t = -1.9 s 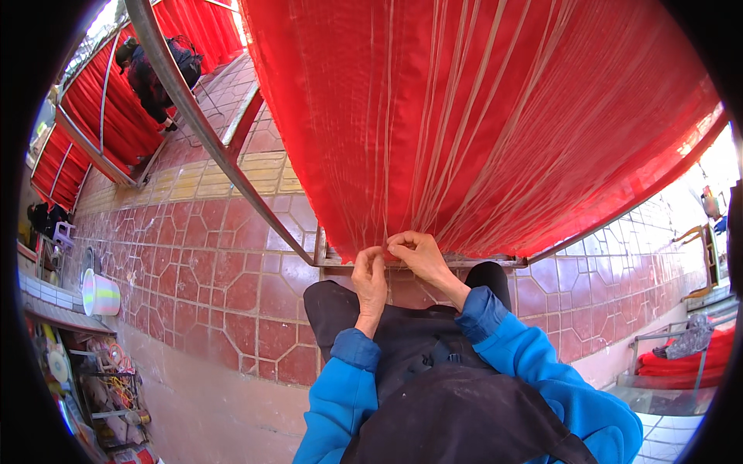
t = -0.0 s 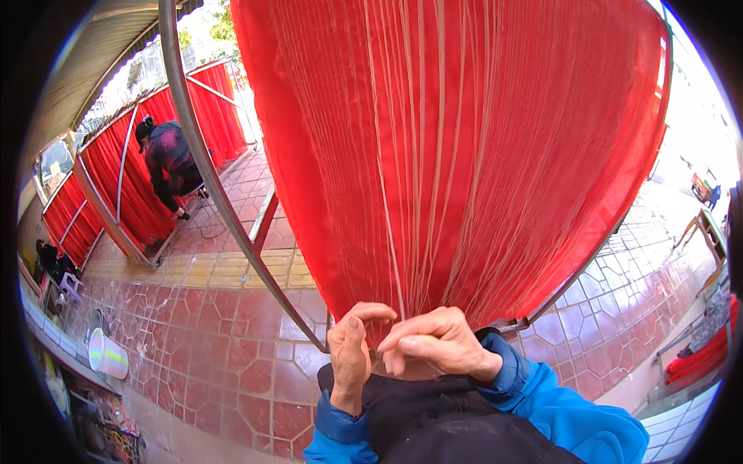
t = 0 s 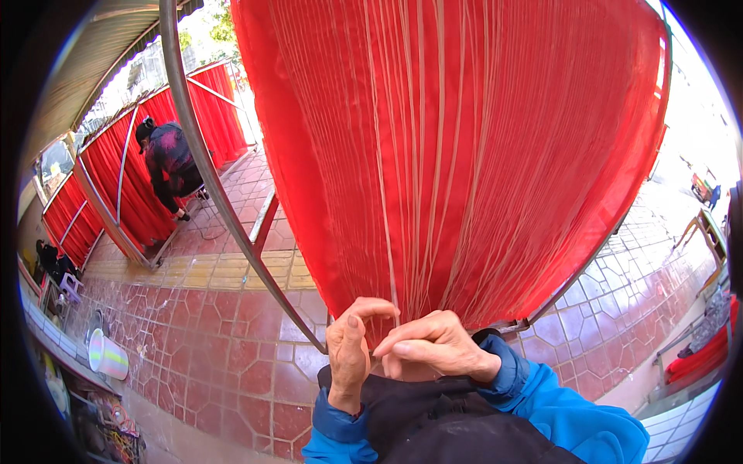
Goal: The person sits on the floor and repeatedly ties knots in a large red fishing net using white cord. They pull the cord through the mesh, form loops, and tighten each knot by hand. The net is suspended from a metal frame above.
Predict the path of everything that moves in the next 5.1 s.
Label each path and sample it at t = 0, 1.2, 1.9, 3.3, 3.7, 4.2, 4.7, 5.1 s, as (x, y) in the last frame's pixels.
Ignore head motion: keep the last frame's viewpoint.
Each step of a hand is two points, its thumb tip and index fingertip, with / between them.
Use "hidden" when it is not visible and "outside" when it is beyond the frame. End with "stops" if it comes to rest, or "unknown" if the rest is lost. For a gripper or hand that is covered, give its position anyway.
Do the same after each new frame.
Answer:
white cord: (394, 290) (465, 178) (403, 332) (382, 308) (388, 301) (387, 344) (398, 320) (421, 267)
left hand: (361, 316)/(387, 313) (433, 339)/(444, 331) (393, 327)/(397, 324) (378, 318)/(378, 317) (371, 311)/(375, 308) (361, 319)/(390, 314) (395, 347)/(406, 341) (360, 336)/(399, 319)
right hand: (398, 342)/(382, 350) (484, 397)/(453, 408) (411, 334)/(404, 335) (384, 303)/(381, 305) (397, 323)/(390, 327) (389, 369)/(385, 372) (396, 285)/(371, 284) (434, 387)/(399, 389)

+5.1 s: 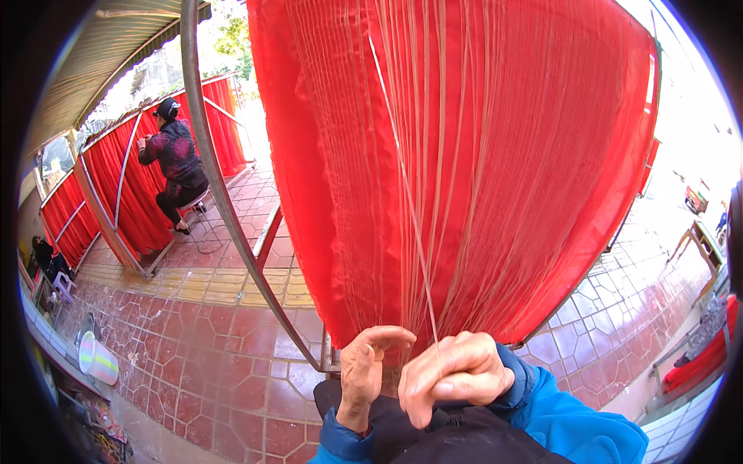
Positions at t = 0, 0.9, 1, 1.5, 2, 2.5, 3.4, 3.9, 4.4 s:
white cord: (425, 278) (228, 148) (162, 130) (161, 439) (372, 352) (397, 373) (373, 298) (379, 328) (386, 325)
left hand: (363, 346)/(399, 332) outside/(230, 342) outside/(101, 385) unknown
right hand: (437, 388)/(405, 390) (375, 376)/(360, 381) (376, 379)/(361, 382) (387, 369)/(377, 371) (407, 365)/(405, 368) (395, 352)/(386, 350) (438, 336)/(434, 334) (389, 333)/(382, 333) (388, 343)/(379, 346)

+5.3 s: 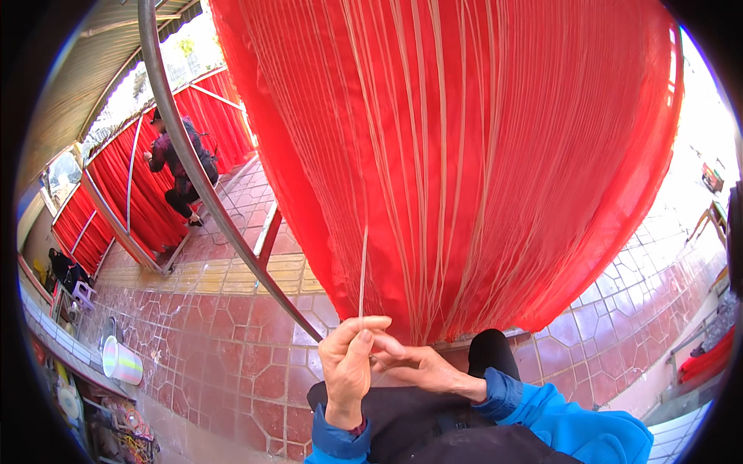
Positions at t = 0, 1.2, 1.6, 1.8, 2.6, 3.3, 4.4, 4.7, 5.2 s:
white cord: (362, 284) (367, 221) (317, 234) (294, 253) (381, 245) (376, 245) (418, 313) (416, 322) (417, 331)
left hand: (364, 329)/(383, 319) (373, 378)/(387, 345) (300, 395)/(374, 302) (282, 356)/(328, 294) (371, 274)/(378, 269) (379, 277)/(384, 274) (421, 341)/(419, 340) (422, 344)/(422, 343) (411, 347)/(411, 345)
right hand: (388, 371)/(374, 362) (404, 379)/(364, 378) (376, 451)/(336, 452) (357, 394)/(328, 391) (399, 293)/(374, 293) (403, 289)/(384, 284) (423, 302)/(412, 305) (429, 318)/(419, 318) (429, 342)/(425, 341)

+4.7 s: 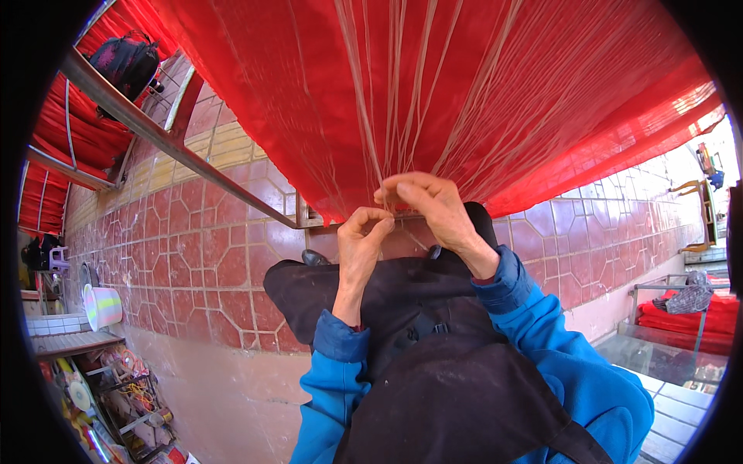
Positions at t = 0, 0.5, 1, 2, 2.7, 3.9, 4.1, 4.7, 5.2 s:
white cord: (382, 191) (383, 202) (397, 197) (393, 107) hidden (354, 227) (357, 224) (374, 215) (354, 102)
left hand: (390, 220)/(389, 217) (375, 222)/(375, 220) (353, 224)/(354, 223) (280, 229)/(283, 229) (256, 231)/(257, 231) (353, 255)/(352, 254) (361, 243)/(357, 244) (359, 225)/(357, 216) (293, 46)/(316, 32)
right hand: (399, 188)/(385, 186) (399, 218)/(394, 216) (477, 221)/(470, 227) (687, 246)/(676, 241) (731, 220)/(727, 213) (403, 233)/(403, 236) (396, 217)/(398, 224) (382, 233)/(383, 236) (387, 216)/(381, 203)

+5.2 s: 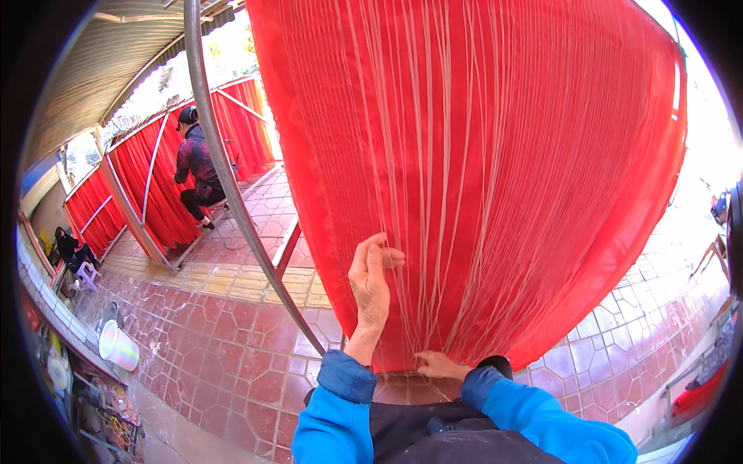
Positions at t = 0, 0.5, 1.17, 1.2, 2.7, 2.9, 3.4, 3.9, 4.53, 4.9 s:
white cord: (401, 278) (399, 244) (383, 199) (383, 200) outside outside (276, 3) (365, 292) (411, 365) (382, 323)
left hand: (373, 246)/(385, 237) (399, 269)/(407, 261) (373, 199)/(381, 194) (373, 199)/(382, 195) (261, 178)/(270, 181) (251, 173)/(261, 175) (248, 180)/(256, 182) (379, 311)/(380, 306) (406, 373)/(400, 360) (382, 335)/(378, 331)
right hand: (417, 364)/(413, 355) (397, 213)/(386, 209) (441, 192)/(425, 198) (444, 190)/(427, 194) unknown

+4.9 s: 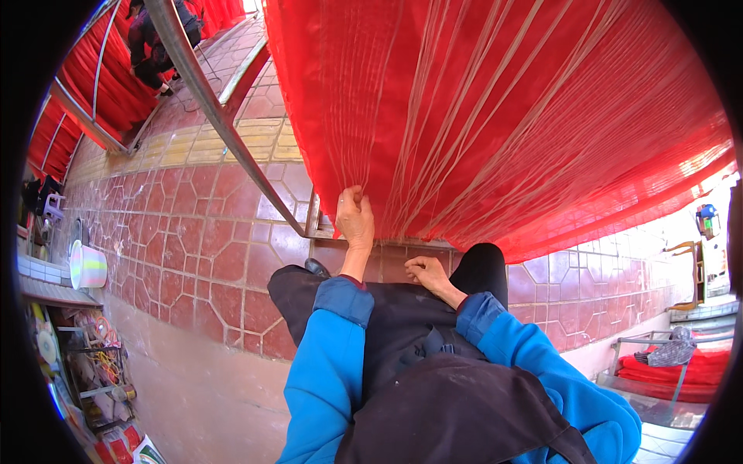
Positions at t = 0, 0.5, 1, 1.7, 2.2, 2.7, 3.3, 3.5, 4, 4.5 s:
white cord: (365, 183) (362, 198) (368, 227) (393, 214) (394, 231) (383, 231) (398, 270) (391, 265) (414, 239) (371, 187)
left hand: (363, 199)/(359, 193) (362, 204)/(358, 205) (363, 230)/(361, 228) (364, 229)/(362, 218) (387, 236)/(391, 233) (372, 229)/(375, 228) (364, 214)/(368, 214) (365, 218)/(368, 216) (339, 260)/(329, 258) (365, 201)/(386, 191)
right hand: (409, 268)/(406, 265) (408, 265)/(402, 264) (379, 227)/(374, 224) (404, 231)/(395, 233) (401, 234)/(394, 237) (397, 258)/(392, 264) (427, 414)/(422, 409) (428, 418)/(404, 418) (460, 411)/(425, 397) (370, 303)/(355, 288)

